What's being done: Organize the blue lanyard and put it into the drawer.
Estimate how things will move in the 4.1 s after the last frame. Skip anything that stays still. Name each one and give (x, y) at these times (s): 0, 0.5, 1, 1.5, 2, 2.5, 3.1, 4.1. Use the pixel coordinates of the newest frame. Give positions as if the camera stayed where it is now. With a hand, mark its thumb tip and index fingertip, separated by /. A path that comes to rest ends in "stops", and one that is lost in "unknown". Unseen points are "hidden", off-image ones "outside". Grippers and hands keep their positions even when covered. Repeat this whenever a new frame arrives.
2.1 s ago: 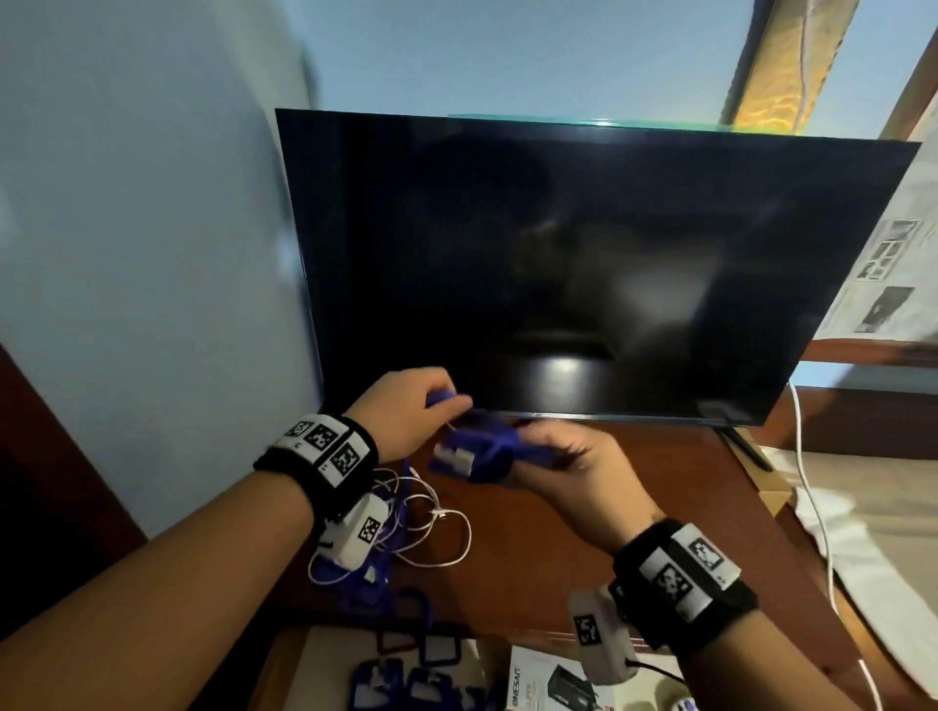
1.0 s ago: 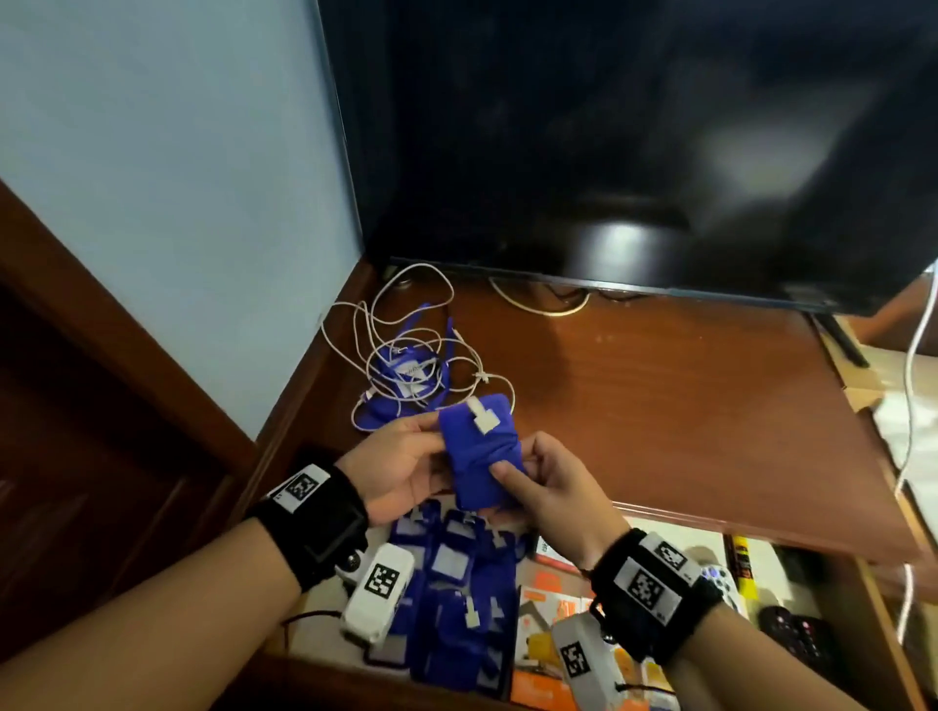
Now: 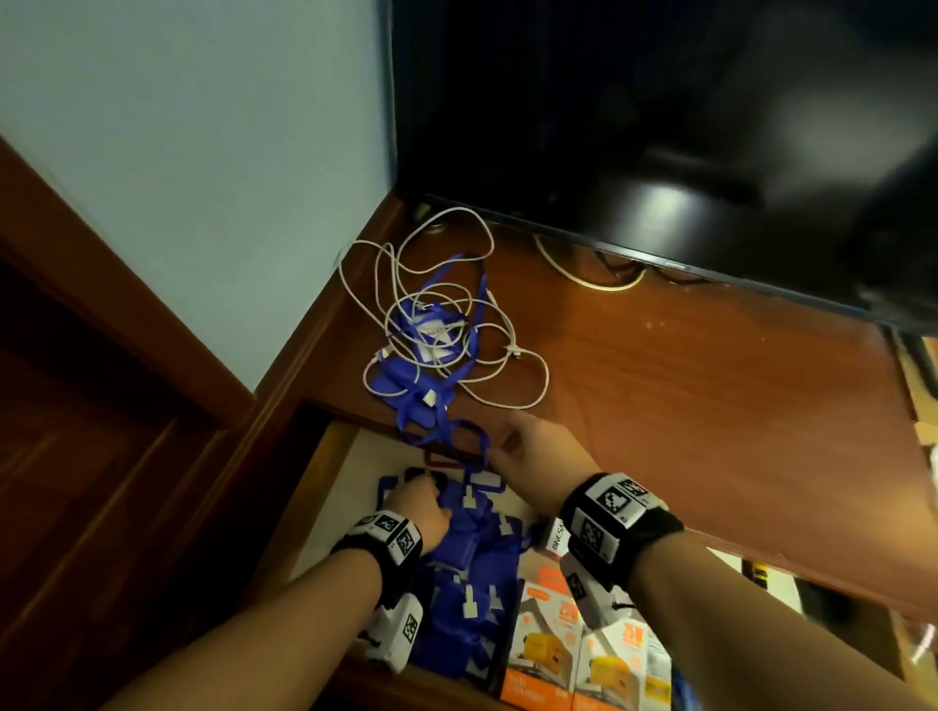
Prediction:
blue lanyard with badge holder: (410, 391) (415, 399) (451, 412) (616, 319) (695, 307) (813, 266) outside (878, 276)
left hand: (447, 506)/(432, 492) (389, 422)/(383, 394) (411, 388)/(403, 369) (532, 398)/(526, 297) (712, 170)/(721, 207) (624, 183)/(623, 212) (764, 279)/(763, 291) (657, 401)/(603, 438)
right hand: (489, 450)/(499, 447) (444, 445)/(432, 410) (516, 449)/(512, 448) (648, 183)/(638, 169) (866, 97)/outside (763, 294)/(793, 319) outside (856, 260)/(854, 294)

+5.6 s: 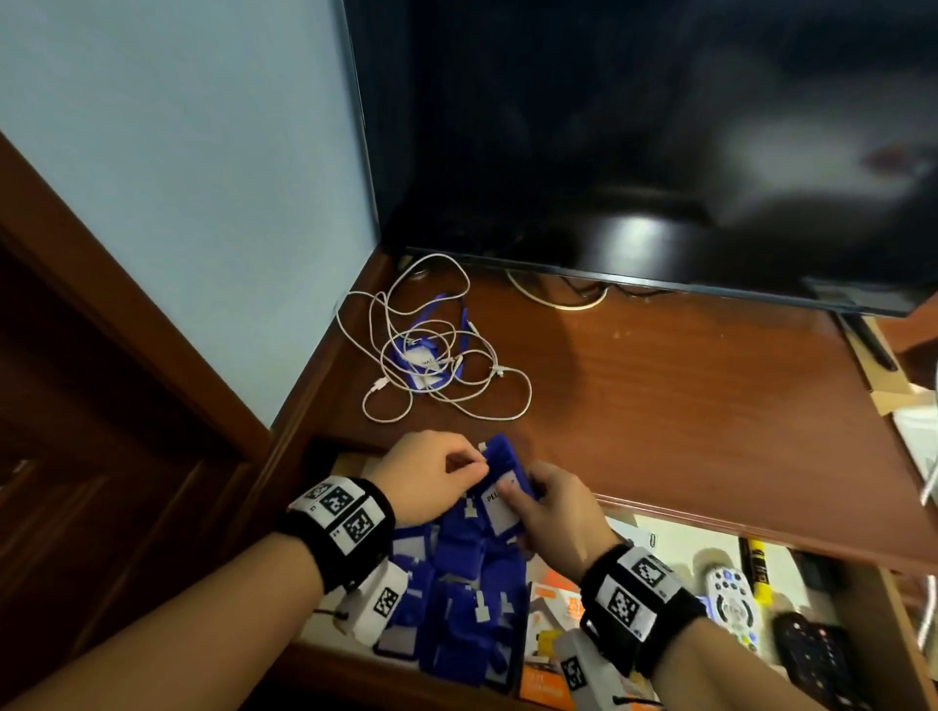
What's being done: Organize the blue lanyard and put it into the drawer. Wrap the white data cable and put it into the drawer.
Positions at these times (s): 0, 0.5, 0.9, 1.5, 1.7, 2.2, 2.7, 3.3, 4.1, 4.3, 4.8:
blue lanyard with badge holder: (501, 491) (503, 530) (505, 551) (507, 538) stops
white data cable: (429, 353) (429, 353) (429, 353) (429, 353) (429, 353) (432, 331) (515, 176) (697, 66) (651, 29) (631, 51) outside
left hand: (482, 464)/(484, 463) (500, 507)/(485, 490) (511, 531)/(494, 507) (466, 488)/(456, 500) (408, 457)/(404, 467) (421, 420)/(404, 375) (439, 260)/(415, 239) (653, 74)/(624, 20) (419, 112)/(403, 149) (465, 20)/(472, 63) outside
right hand: (502, 482)/(514, 502) (509, 517)/(510, 539) (555, 509)/(561, 521) (481, 398)/(474, 394) (446, 399)/(438, 370) (458, 335)/(463, 340) (580, 22)/(580, 40) outside outside outside (795, 19)/(789, 68)

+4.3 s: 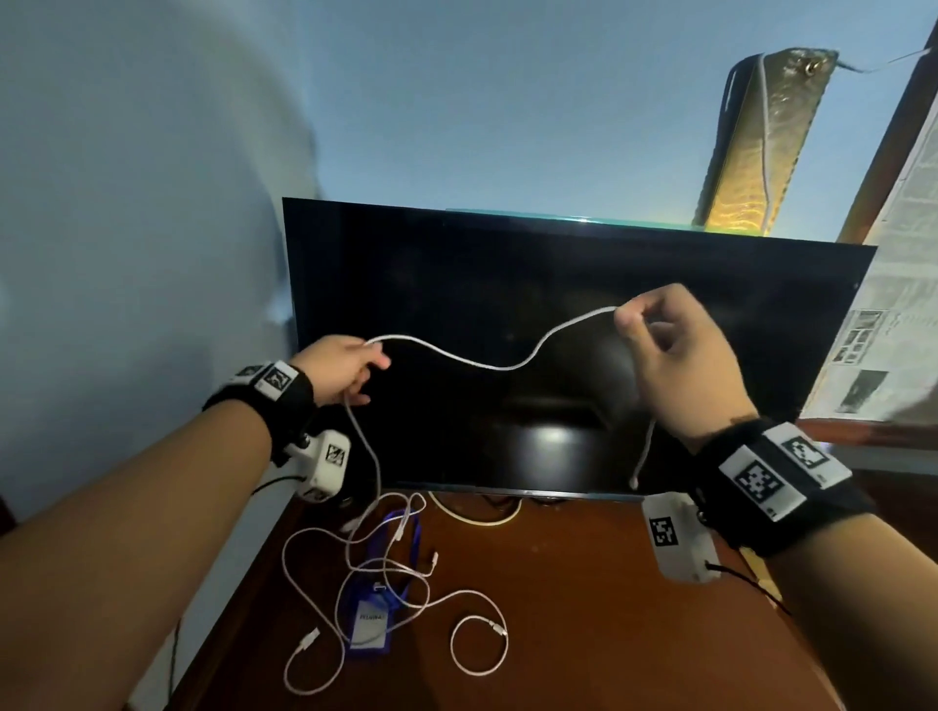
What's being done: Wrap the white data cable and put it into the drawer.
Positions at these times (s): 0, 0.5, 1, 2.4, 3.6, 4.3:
white data cable: (491, 367) (465, 319) (481, 455) (500, 525) (506, 546) (556, 482)
left hand: (380, 345)/(386, 368) (366, 199)/(371, 223) (465, 455)/(486, 451) (480, 550)/(466, 601) (488, 512)/(437, 581) (514, 569)/(473, 643)
right hand: (622, 312)/(629, 322) (569, 377)/(575, 398) (492, 441)/(494, 459) (512, 465)/(480, 487) (522, 513)/(519, 548) (549, 466)/(536, 486)

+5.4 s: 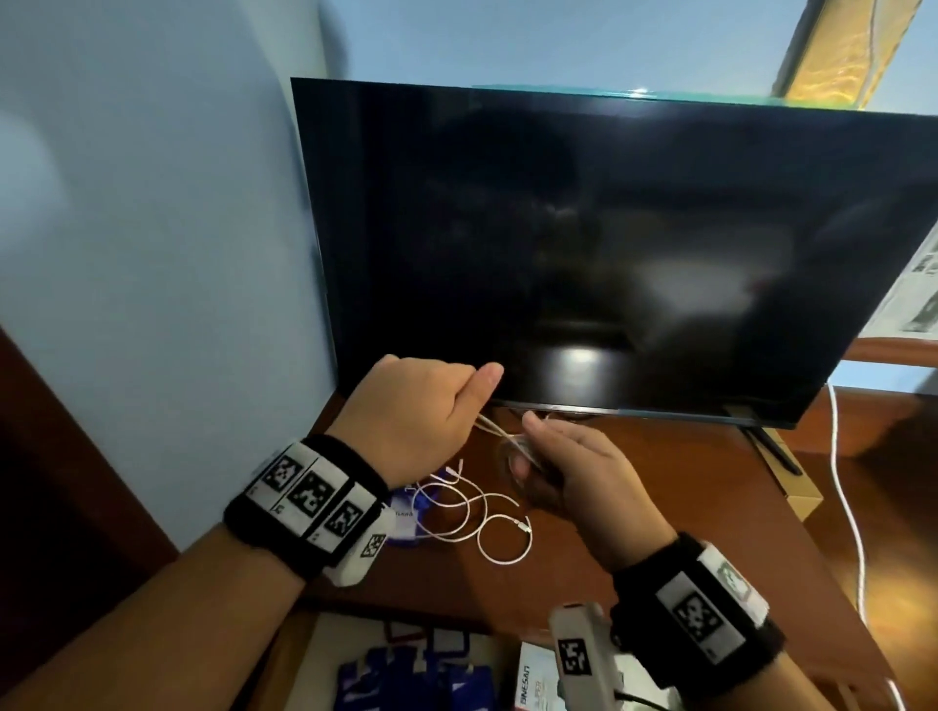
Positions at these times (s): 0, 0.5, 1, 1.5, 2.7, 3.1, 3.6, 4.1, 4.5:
white data cable: (516, 443) (571, 393) (526, 445) (514, 473) (500, 458) (491, 462) (487, 467) (474, 477) (470, 479)
left hand: (497, 364)/(456, 422) (523, 473)/(526, 497) (519, 478)/(525, 502) (507, 509)/(510, 443) (487, 451)/(485, 455) (476, 443)/(483, 441) (475, 443)/(488, 443) (447, 465)/(470, 443) (469, 481)/(471, 453)
right hand: (523, 414)/(517, 468) (612, 353)/(575, 368) (528, 415)/(512, 435) (515, 447)/(497, 479) (504, 431)/(500, 464) (507, 422)/(501, 450) (499, 447)/(481, 453) (496, 470)/(483, 466) (487, 477)/(475, 468)

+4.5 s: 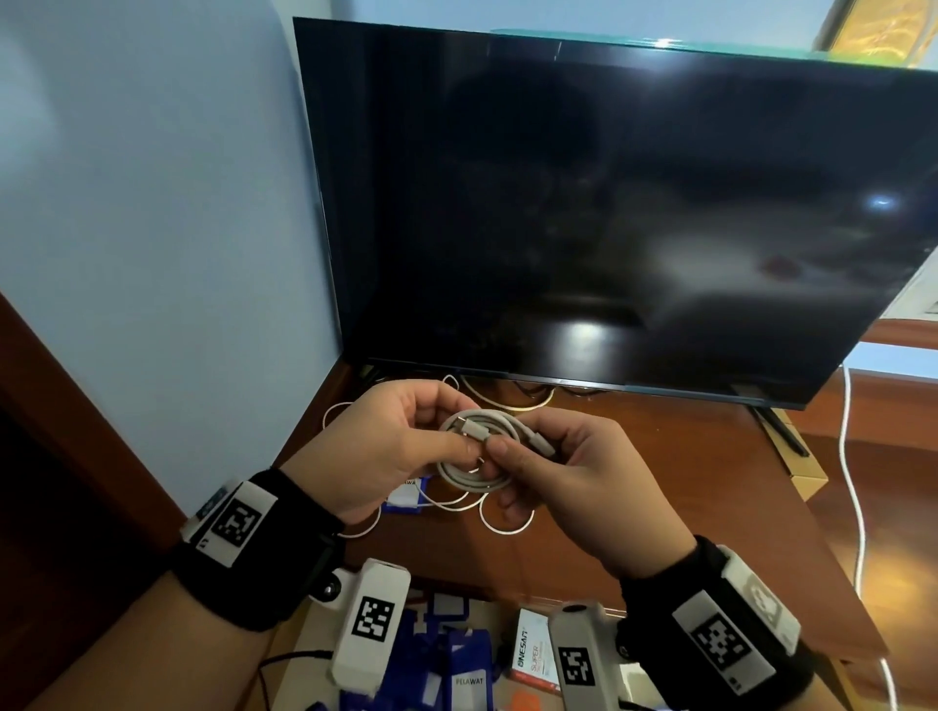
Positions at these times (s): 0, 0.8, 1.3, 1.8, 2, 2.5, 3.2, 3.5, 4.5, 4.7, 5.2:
white data cable: (481, 447) (488, 454) (490, 448) (483, 443) (472, 446) (482, 463) (469, 462) (463, 472) (459, 479) (465, 481) (465, 490)
left hand: (480, 449)/(482, 421) (496, 440)/(494, 428) (505, 433)/(483, 426) (464, 417)/(469, 441) (463, 417)/(479, 430) (472, 455)/(460, 450) (463, 415)/(484, 438) (455, 428)/(474, 455) (424, 393)/(439, 417) (436, 393)/(446, 416) (442, 397)/(454, 421)
right hand: (499, 445)/(486, 436) (506, 446)/(495, 447) (510, 444)/(492, 436) (502, 440)/(495, 438) (494, 447)/(492, 447) (492, 457)/(491, 460) (493, 451)/(476, 444) (486, 459)/(470, 436) (469, 456)/(467, 428) (477, 453)/(505, 383) (481, 450)/(487, 439)

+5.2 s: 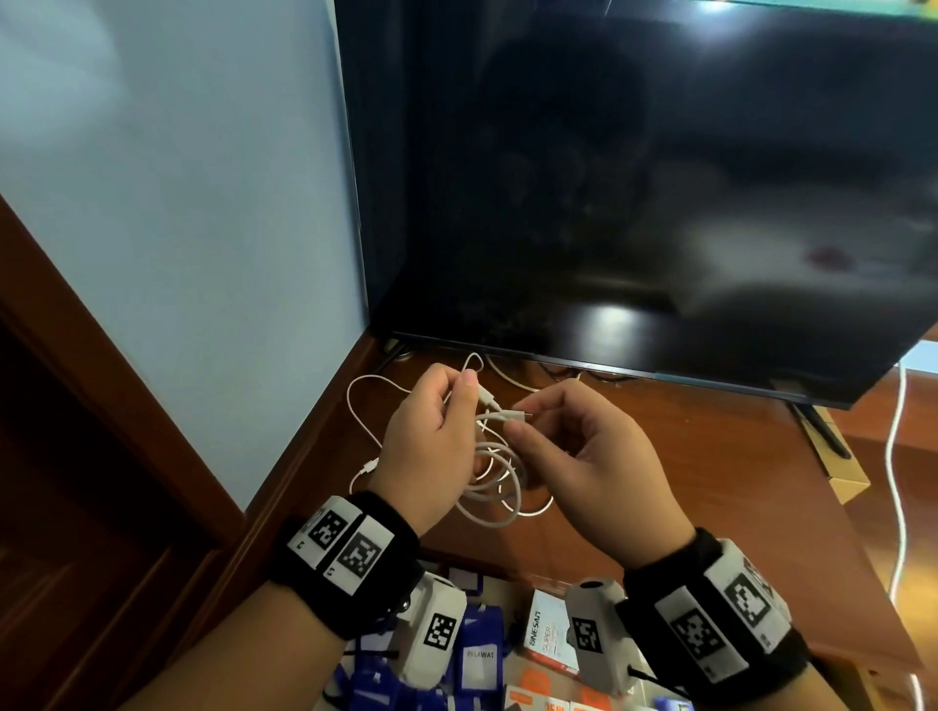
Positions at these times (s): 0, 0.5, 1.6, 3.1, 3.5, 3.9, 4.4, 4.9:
white data cable: (491, 469) (468, 453) (489, 439) (450, 447) (398, 491) (336, 604) (305, 658) (288, 699)
left hand: (471, 373)/(483, 399) (427, 362)/(439, 382) (452, 364)/(478, 395) (388, 380)/(418, 401) (331, 441)/(359, 453) (294, 540)/(319, 556) (286, 572)/(283, 598) (267, 609)/(274, 624)
right hand: (510, 429)/(516, 419) (504, 441)/(516, 437) (487, 441)/(495, 433) (508, 445)/(490, 436) (467, 485)/(449, 480) (399, 573)/(363, 568) (299, 660)/(310, 652) (303, 691)/(318, 710)

